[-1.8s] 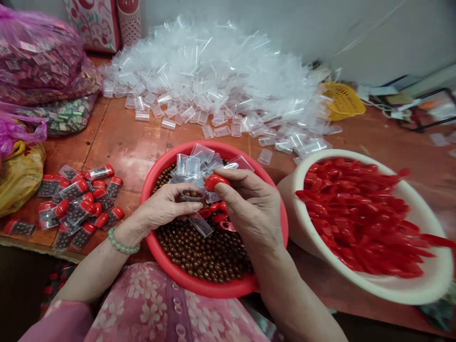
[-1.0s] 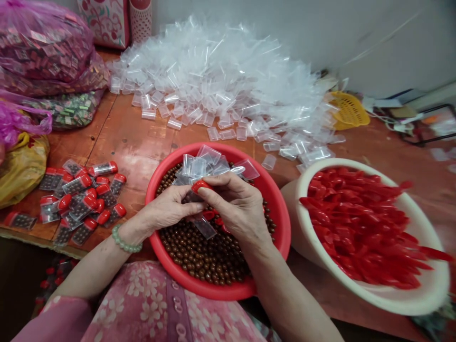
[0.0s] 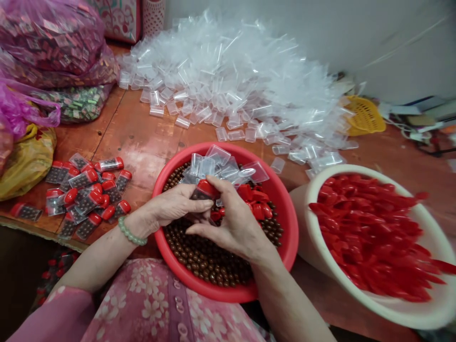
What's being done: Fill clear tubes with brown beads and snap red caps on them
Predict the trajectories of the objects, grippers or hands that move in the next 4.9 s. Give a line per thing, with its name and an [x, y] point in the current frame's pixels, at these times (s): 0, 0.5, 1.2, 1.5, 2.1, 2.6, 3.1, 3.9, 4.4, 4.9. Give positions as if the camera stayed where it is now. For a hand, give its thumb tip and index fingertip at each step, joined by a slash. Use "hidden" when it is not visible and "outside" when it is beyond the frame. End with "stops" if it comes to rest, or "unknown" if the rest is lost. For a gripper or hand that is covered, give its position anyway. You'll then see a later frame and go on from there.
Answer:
clear plastic tube: [200, 198] [201, 206] [250, 185] [248, 180] [212, 189] [216, 188] [211, 201] [135, 187] [101, 180] [101, 180]
red cap: [207, 188] [210, 193] [272, 173] [268, 168] [221, 175] [228, 173] [216, 187] [139, 175] [105, 169] [105, 169]
clear plastic tube: [211, 227] [211, 227] [211, 227] [211, 227] [211, 227] [211, 227] [210, 224] [208, 221] [203, 220] [197, 219]
left hand: [223, 208]/[208, 214] [204, 171]/[220, 196] [211, 159]/[229, 189] [196, 153]/[214, 179] [199, 162]/[227, 180] [201, 160]/[224, 182] [214, 167]/[217, 194] [93, 159]/[92, 170] [172, 190]/[176, 183] [180, 194]/[187, 190]
right hand: [186, 227]/[201, 179] [189, 210]/[203, 180] [215, 192]/[265, 158] [212, 191]/[258, 157] [199, 198]/[218, 165] [201, 195]/[223, 163] [197, 207]/[212, 173] [204, 225]/[205, 218] [223, 233]/[216, 239] [200, 229]/[187, 224]

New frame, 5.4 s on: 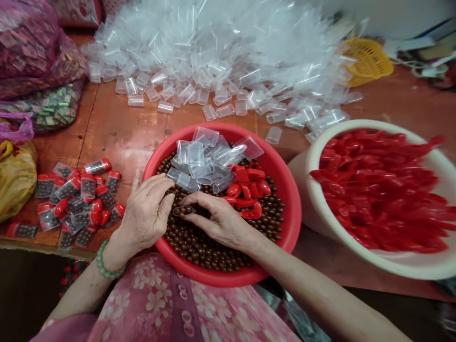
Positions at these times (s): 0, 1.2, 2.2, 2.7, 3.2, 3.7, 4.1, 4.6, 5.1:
clear plastic tube: [184, 211] [192, 201] [195, 201] [191, 197] [189, 195] [185, 193] [187, 195] [195, 201] [195, 201]
red cap: hidden hidden hidden hidden [217, 208] [208, 203] [208, 201] [206, 189] [215, 192]
left hand: [169, 196]/[177, 185] [205, 215]/[213, 198] [214, 217]/[209, 206] [208, 211]/[203, 192] [212, 210]/[201, 193] [216, 209]/[199, 194] [213, 209]/[203, 198] [207, 213]/[211, 204] [207, 212]/[205, 207]
right hand: [186, 214]/[183, 210] [206, 210]/[200, 193] [240, 195]/[235, 194] [226, 202]/[218, 201] [214, 207]/[215, 201] [211, 206]/[213, 201] [210, 204]/[205, 198] [208, 192]/[201, 184] [216, 195]/[206, 187]

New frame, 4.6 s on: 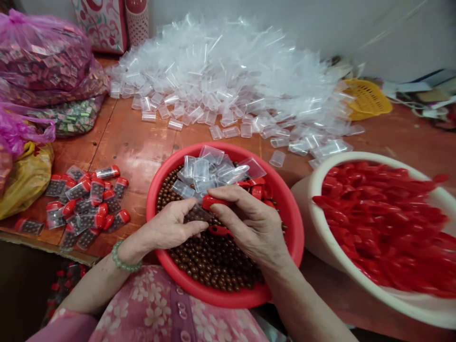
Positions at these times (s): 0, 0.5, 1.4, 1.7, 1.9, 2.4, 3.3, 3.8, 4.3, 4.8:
clear plastic tube: [199, 213] [199, 213] [198, 210] [196, 207] [195, 206] [192, 208] [192, 208] [194, 213] [189, 220] [192, 230]
red cap: [211, 202] [219, 206] [218, 208] [227, 202] [222, 191] [200, 188] [199, 195] [195, 195] [191, 203] [190, 213]
left hand: [210, 226]/[214, 217] [210, 225]/[209, 220] [210, 222]/[209, 218] [209, 220]/[209, 212] [209, 226]/[209, 208] [194, 209]/[205, 210] [203, 212]/[207, 212] [200, 207]/[208, 208] [185, 184]/[205, 207] unknown
right hand: [212, 205]/[206, 196] [219, 209]/[210, 200] [219, 211]/[209, 204] [226, 204]/[221, 193] [219, 193]/[220, 180] [199, 190]/[199, 182] [200, 200]/[200, 191] [182, 216]/[189, 185] [180, 221]/[182, 191] [180, 226]/[179, 198]

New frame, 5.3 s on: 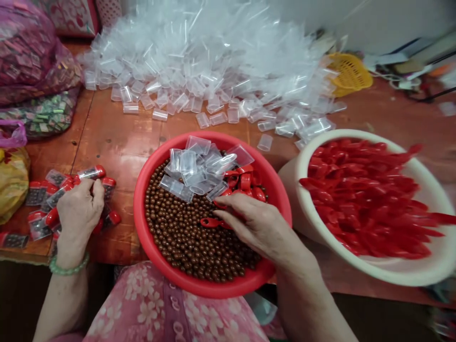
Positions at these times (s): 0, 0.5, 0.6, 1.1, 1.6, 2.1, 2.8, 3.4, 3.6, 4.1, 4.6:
clear plastic tube: [146, 211] [122, 201] stops
red cap: [149, 199] [129, 192] stops
clear plastic tube: [180, 190] hidden hidden hidden [190, 206] hidden hidden [196, 220] [198, 222] [178, 190] [176, 198]
clear plastic tube: hidden [185, 193] [185, 193] [197, 189] [216, 195] hidden hidden hidden hidden hidden [202, 227]
red cap: [210, 222] [210, 222] [210, 222] [210, 222] [210, 222] [210, 222] [210, 222] [210, 222] [210, 222] [208, 199] [210, 200]
left hand: [99, 182]/[98, 190] [170, 194]/[174, 193] [171, 192]/[175, 193] [189, 199]/[187, 195] [202, 212]/[201, 203] [173, 213]/[176, 215] [178, 217]/[184, 221] [198, 233]/[215, 221] [198, 232]/[216, 218] [182, 201]/[193, 186] [186, 209]/[194, 192]
right hand: [217, 210]/[213, 201] [202, 222]/[202, 220] [197, 215]/[197, 212] [199, 192]/[205, 185] [220, 197]/[217, 177] [228, 239]/[217, 243] [207, 232]/[200, 225] [204, 231]/[199, 219] [203, 232]/[200, 222] [210, 220]/[209, 214] [202, 201]/[189, 198]

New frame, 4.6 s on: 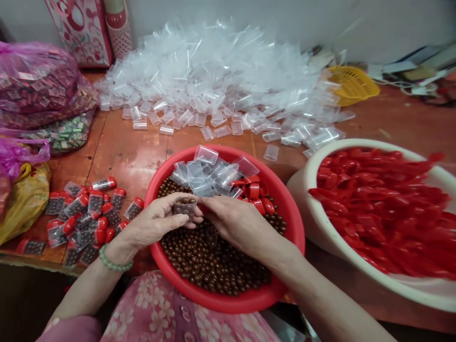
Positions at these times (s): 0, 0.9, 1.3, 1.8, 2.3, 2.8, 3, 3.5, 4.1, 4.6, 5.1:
clear plastic tube: [185, 208] [197, 219] [194, 218] [187, 211] [184, 212] [194, 216] [194, 217] [193, 214] [193, 215] [191, 212] [187, 208]
red cap: [219, 211] [224, 212] [214, 201] [203, 213] [202, 213] [223, 202] [226, 201] [218, 208] [205, 209] [202, 207] [209, 199]
left hand: [194, 219]/[201, 202] [212, 229]/[211, 215] [201, 237]/[210, 208] [205, 212]/[201, 206] [207, 217]/[202, 211] [218, 228]/[213, 216] [217, 228]/[215, 218] [210, 226]/[214, 221] [209, 225]/[214, 220] [208, 223]/[210, 219] [201, 228]/[205, 208]
right hand: [210, 212]/[197, 208] [232, 216]/[219, 208] [223, 206]/[214, 197] [216, 228]/[205, 222] [201, 220]/[202, 213] [219, 209]/[224, 195] [221, 206]/[225, 194] [218, 211]/[214, 197] [212, 212]/[198, 204] [212, 210]/[196, 203] [215, 203]/[204, 193]

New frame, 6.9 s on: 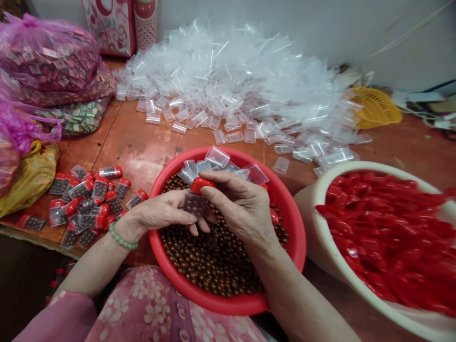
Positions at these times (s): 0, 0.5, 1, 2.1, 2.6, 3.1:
clear plastic tube: [196, 203] [196, 201] [189, 199] [182, 225] hidden hidden
clear plastic tube: [212, 240] [212, 240] [212, 240] [212, 240] [212, 240] [219, 224]
red cap: [202, 185] [201, 188] [194, 186] [183, 212] hidden hidden
left hand: [203, 223]/[211, 216] [206, 214]/[207, 209] [203, 203]/[199, 214] unknown
right hand: [203, 187]/[201, 175] [203, 190]/[200, 183] [178, 219]/[189, 175] [173, 225]/[171, 201] [221, 238]/[216, 215] [218, 235]/[215, 217]

